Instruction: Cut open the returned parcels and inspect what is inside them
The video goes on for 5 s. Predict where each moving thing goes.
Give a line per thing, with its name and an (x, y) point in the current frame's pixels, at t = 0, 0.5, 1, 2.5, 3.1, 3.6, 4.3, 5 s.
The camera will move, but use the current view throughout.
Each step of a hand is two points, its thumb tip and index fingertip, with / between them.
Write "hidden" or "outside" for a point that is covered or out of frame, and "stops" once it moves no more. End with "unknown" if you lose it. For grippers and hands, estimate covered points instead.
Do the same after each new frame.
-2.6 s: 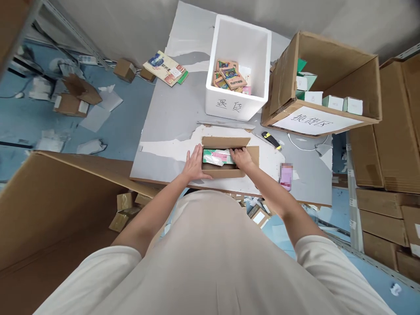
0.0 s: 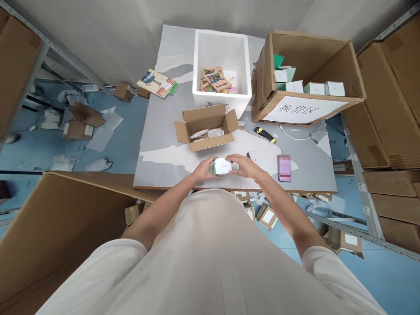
light blue bottle: hidden hidden (223, 166) (246, 147) (243, 143) (231, 137) (238, 142) (239, 146)
left hand: (221, 180)/(219, 160) (223, 175)/(212, 150) (214, 166)/(219, 153) (238, 176)/(224, 156) (219, 168)/(232, 164) (221, 171)/(217, 157) (214, 171)/(225, 163) (224, 180)/(211, 150)
right hand: (228, 174)/(224, 162) (230, 156)/(227, 153) (230, 175)/(227, 164) (273, 128)/(259, 107) (269, 125)/(255, 103) (251, 121)/(250, 103) (261, 125)/(248, 105) (255, 137)/(258, 120)

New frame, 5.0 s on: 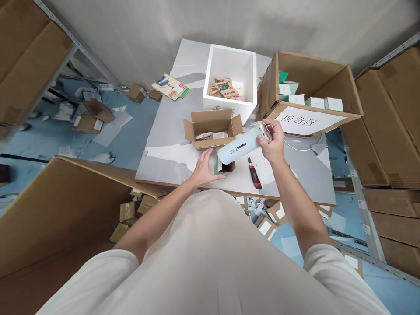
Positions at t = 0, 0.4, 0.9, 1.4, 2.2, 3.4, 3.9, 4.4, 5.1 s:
green and white product box: (225, 165) (224, 167) (224, 169) (224, 167) (223, 169) (222, 170) (224, 168) (356, 62) (311, 97)
light blue bottle: (243, 144) (242, 155) (225, 170) (225, 168) hidden hidden hidden hidden hidden
left hand: (225, 178)/(215, 150) (217, 169)/(220, 157) (217, 173)/(220, 162) (219, 173)/(215, 159) (223, 178)/(219, 165) (219, 180)/(222, 169) (209, 166)/(212, 141) (208, 159)/(210, 140) (208, 160)/(210, 140)
right hand: (258, 136)/(262, 122) (254, 153)/(261, 138) (227, 179)/(222, 164) (227, 174)/(230, 159) (227, 171)/(224, 166) (224, 182)/(218, 170) (225, 177)/(219, 171) (366, 64)/(396, 47) (310, 93)/(314, 91)

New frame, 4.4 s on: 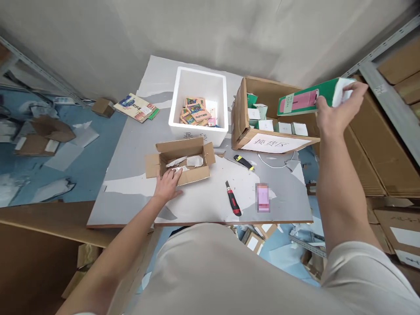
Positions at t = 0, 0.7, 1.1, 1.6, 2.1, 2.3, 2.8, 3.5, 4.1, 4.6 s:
opened cardboard shipping box: (182, 162) (183, 164) (184, 161) (188, 185) (182, 188) (183, 190) (253, 220) hidden hidden hidden
green and white product box: (314, 98) (280, 120) (281, 117) (281, 117) (281, 117) (281, 117) (281, 117) (281, 117) (281, 117) hidden
left hand: (181, 190)/(182, 169) (181, 192)/(182, 169) (175, 193)/(153, 175) (174, 205)/(164, 186) (170, 203)/(166, 191) (164, 204)/(165, 193) (218, 209)/(226, 196) (233, 212)/(232, 201) (203, 212)/(200, 199) (118, 266)/(114, 252)
right hand: (322, 102)/(345, 90) (278, 117)/(283, 115) (224, 165)/(227, 158) (208, 195)/(209, 187) (202, 200)/(202, 201) (202, 206)/(204, 201) (269, 269)/(263, 259) (259, 290)/(258, 292) (249, 208)/(248, 206) (140, 222)/(143, 216)

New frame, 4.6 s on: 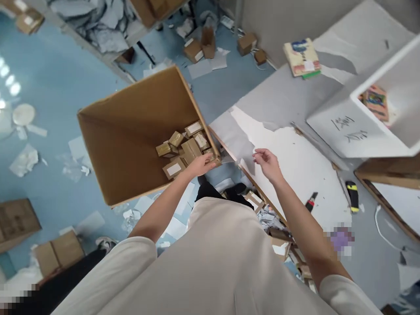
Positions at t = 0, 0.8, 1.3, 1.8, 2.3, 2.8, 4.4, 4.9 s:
taped parcel with white label: (174, 168) (174, 168) (174, 169) (177, 169) (149, 140) (239, 104) hidden hidden
left hand: (217, 167)/(215, 156) (160, 176)/(159, 176) (168, 169)/(163, 171) (168, 171)/(168, 173) (138, 151)/(132, 149) (224, 121)/(215, 112) unknown
right hand: (255, 156)/(255, 153) (195, 153)/(197, 152) unknown

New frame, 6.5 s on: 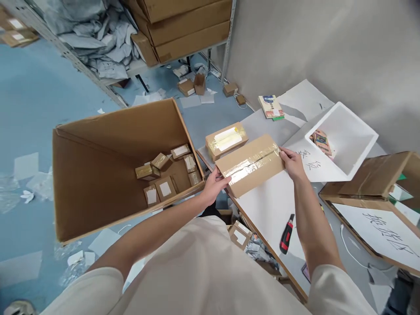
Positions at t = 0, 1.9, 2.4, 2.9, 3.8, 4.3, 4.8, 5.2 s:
larger taped cardboard parcel: (251, 165) hidden hidden hidden (243, 159) stops
long taped parcel with white labels: (165, 188) (167, 189) (163, 188) (158, 192) (134, 135) (300, 190) (267, 200) (272, 203)
left hand: (233, 177)/(227, 165) (157, 190)/(156, 191) (156, 188)/(153, 188) (143, 194)/(145, 198) unknown
right hand: (278, 152)/(275, 149) (168, 185)/(167, 178) (162, 186)/(166, 183) (151, 196)/(145, 194) (138, 135)/(159, 118) (377, 250)/(374, 223) (288, 230)/(290, 223) (289, 230)/(290, 225)

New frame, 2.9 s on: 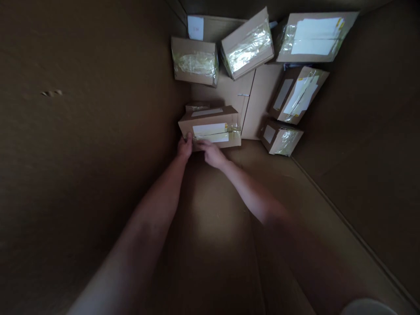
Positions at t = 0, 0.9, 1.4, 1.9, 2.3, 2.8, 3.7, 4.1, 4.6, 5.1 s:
long taped parcel with white labels: (211, 128) hidden hidden outside outside outside outside outside outside outside

